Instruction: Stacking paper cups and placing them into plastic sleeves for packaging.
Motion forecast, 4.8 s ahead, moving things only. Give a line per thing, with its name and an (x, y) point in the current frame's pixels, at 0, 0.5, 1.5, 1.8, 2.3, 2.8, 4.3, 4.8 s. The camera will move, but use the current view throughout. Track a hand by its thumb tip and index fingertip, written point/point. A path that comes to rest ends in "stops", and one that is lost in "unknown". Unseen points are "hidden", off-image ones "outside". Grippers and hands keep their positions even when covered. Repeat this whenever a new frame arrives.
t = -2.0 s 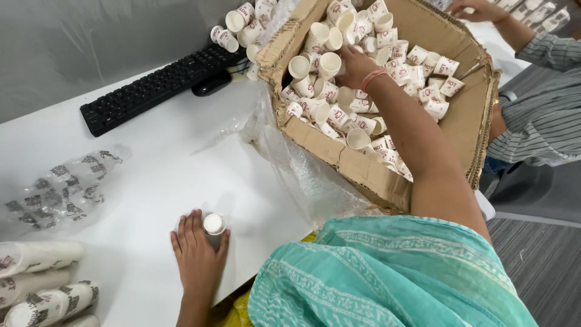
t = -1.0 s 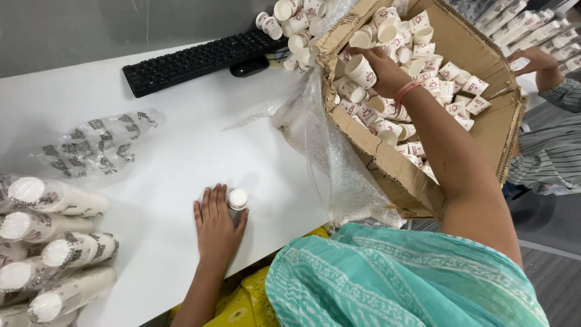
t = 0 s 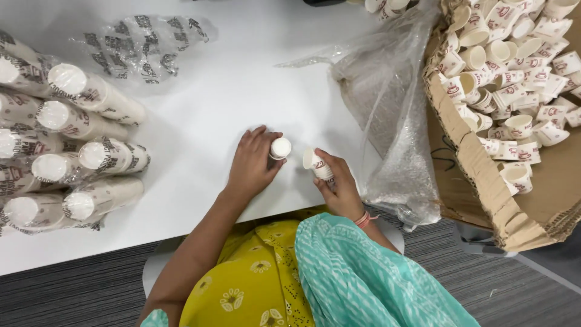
stack of white printed paper cups: (280, 149) (263, 156) (263, 165) (225, 150) (260, 174) (264, 177) (229, 161) (251, 174)
stack of white printed paper cups: (318, 165) (315, 146) (316, 137) stops
left hand: (283, 163)/(272, 132) (263, 162)/(275, 146) (273, 180)/(255, 153) (241, 163)/(224, 144) (264, 187)/(262, 163) (261, 186)/(260, 163) (233, 164)/(232, 154) (251, 185)/(246, 167)
right hand: (317, 179)/(318, 151) (323, 162)/(306, 139) (282, 167)/(278, 145) (275, 150)/(269, 130) (267, 187)/(266, 157) (267, 192)/(263, 164) (278, 150)/(285, 126) (264, 180)/(266, 148)

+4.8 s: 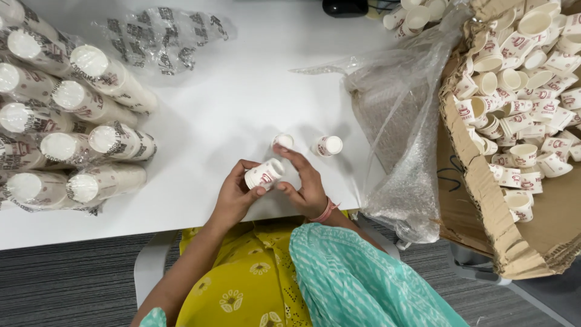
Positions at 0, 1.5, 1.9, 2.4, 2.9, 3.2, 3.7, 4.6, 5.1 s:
stack of white printed paper cups: (264, 174) (247, 168) (273, 184) (243, 170) (284, 160) stops
stack of white printed paper cups: (329, 146) (329, 146) (329, 146) (329, 146) (329, 146) (326, 148) (314, 178) (235, 157) (272, 179)
left hand: (262, 185)/(258, 168) (247, 170)/(251, 158) (268, 189)/(275, 178) (255, 175)/(243, 157) (294, 169)/(282, 146) (296, 165)/(281, 141) (298, 200)/(285, 154) (237, 166)/(227, 147) (270, 191)/(260, 164)
right hand: (276, 182)/(282, 151) (279, 168)/(281, 144) (275, 196)/(275, 174) (277, 163)/(277, 146) (321, 169)/(338, 152) (316, 158)/(337, 131) (304, 191)/(328, 155) (311, 167)/(324, 149) (281, 192)/(287, 166)

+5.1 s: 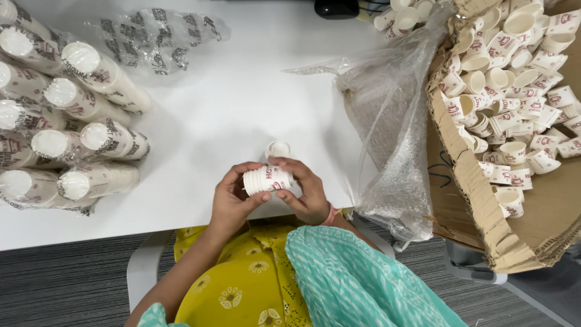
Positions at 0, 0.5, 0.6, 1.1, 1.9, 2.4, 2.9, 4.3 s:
stack of white printed paper cups: (267, 180) (239, 165) (242, 167) (268, 181) (233, 166) (270, 186) (239, 168) (234, 170)
left hand: (266, 191)/(256, 165) (246, 176)/(233, 155) (246, 175)/(232, 155) (265, 192)/(261, 167) (223, 169)/(229, 157) (266, 195)/(268, 171) (237, 170)/(235, 158) (239, 175)/(231, 160)
right hand: (276, 192)/(282, 166) (281, 167)/(278, 148) (277, 166)/(270, 144) (270, 196)/(272, 166) (282, 165)/(281, 141) (277, 198)/(281, 171) (275, 168)/(277, 150) (275, 165)/(272, 141)

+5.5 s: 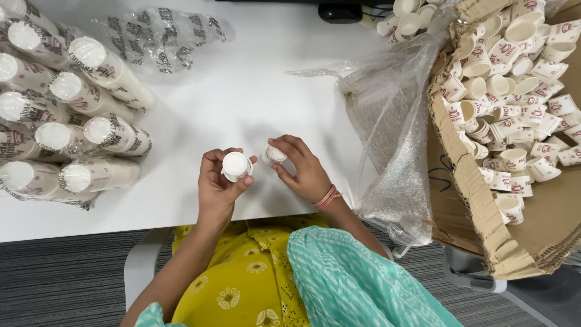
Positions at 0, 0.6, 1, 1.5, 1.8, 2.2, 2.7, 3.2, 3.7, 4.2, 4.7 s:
stack of white printed paper cups: (274, 154) (279, 156) (281, 157) (283, 156) (290, 157) (290, 158) (285, 161) (282, 162) stops
stack of white printed paper cups: (236, 167) (282, 155) (277, 156) hidden hidden hidden hidden hidden hidden hidden hidden
stack of white printed paper cups: hidden hidden hidden hidden hidden hidden hidden (547, 121) (373, 198) (300, 196) (290, 196)
left hand: (251, 177)/(230, 156) (291, 166)/(282, 143) (290, 167)/(279, 142) (293, 165)/(276, 140) (297, 167)/(283, 141) (297, 171)/(273, 135) (292, 171)/(273, 138) (292, 174)/(270, 142) (325, 244)/(330, 176) (290, 204)/(301, 174) (285, 196)/(291, 179)
right hand: (277, 167)/(274, 139) (279, 174)/(283, 146) (282, 171)/(283, 144) (300, 185)/(303, 147) (440, 210)/(454, 184) (512, 157)/(528, 132) (469, 163)/(476, 140) (529, 139)/(552, 110) (349, 223)/(363, 198) (310, 212)/(308, 180) (304, 209)/(309, 181)

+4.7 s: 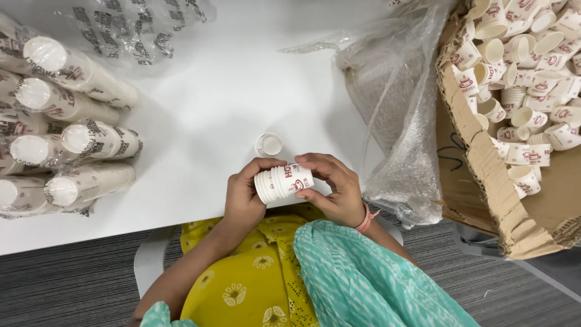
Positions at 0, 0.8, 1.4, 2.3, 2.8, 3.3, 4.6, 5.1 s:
stack of white printed paper cups: (283, 182) (215, 174) (248, 184) (221, 167) (253, 179) (230, 163) (220, 168) (249, 182)
left hand: (278, 181)/(282, 164) (215, 170)/(205, 158) (246, 177)/(240, 167) (222, 164)/(209, 155) (245, 171)/(240, 165) (223, 161)/(219, 154) (221, 164)/(211, 156) (248, 176)/(242, 170)
right hand: (298, 194)/(301, 164) (266, 162)/(259, 138) (276, 196)/(272, 170) (293, 163)/(301, 139) (267, 194)/(262, 163) (276, 152)/(265, 131) (310, 147)/(310, 123) (273, 200)/(263, 171)

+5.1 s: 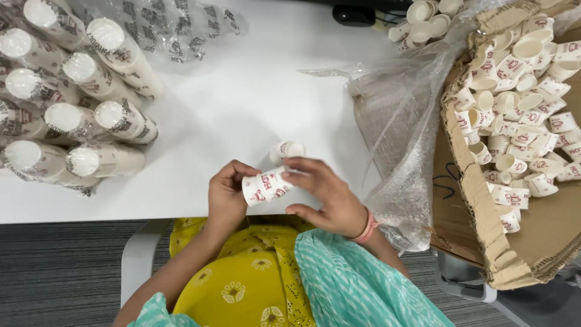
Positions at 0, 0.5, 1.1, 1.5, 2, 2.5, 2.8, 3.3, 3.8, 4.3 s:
stack of white printed paper cups: (289, 152) (289, 152) (289, 152) (289, 152) (289, 145) (256, 115) (266, 90) (274, 89) (267, 84) (266, 84)
stack of white printed paper cups: (266, 186) (232, 168) (246, 167) (281, 179) (292, 141) hidden hidden hidden hidden hidden
left hand: (262, 183)/(258, 175) (240, 165)/(237, 155) (248, 168)/(258, 162) (283, 177)/(290, 166) (292, 164)/(274, 118) (272, 126)/(251, 84) (282, 104)/(252, 58) (284, 97)/(257, 55) (281, 90)/(254, 50) (278, 92)/(252, 50)
right hand: (289, 206)/(285, 176) (303, 164)/(286, 150) (284, 177)/(282, 148) (283, 199)/(287, 172) (287, 153)/(293, 137) (297, 110)/(311, 74) outside outside outside outside

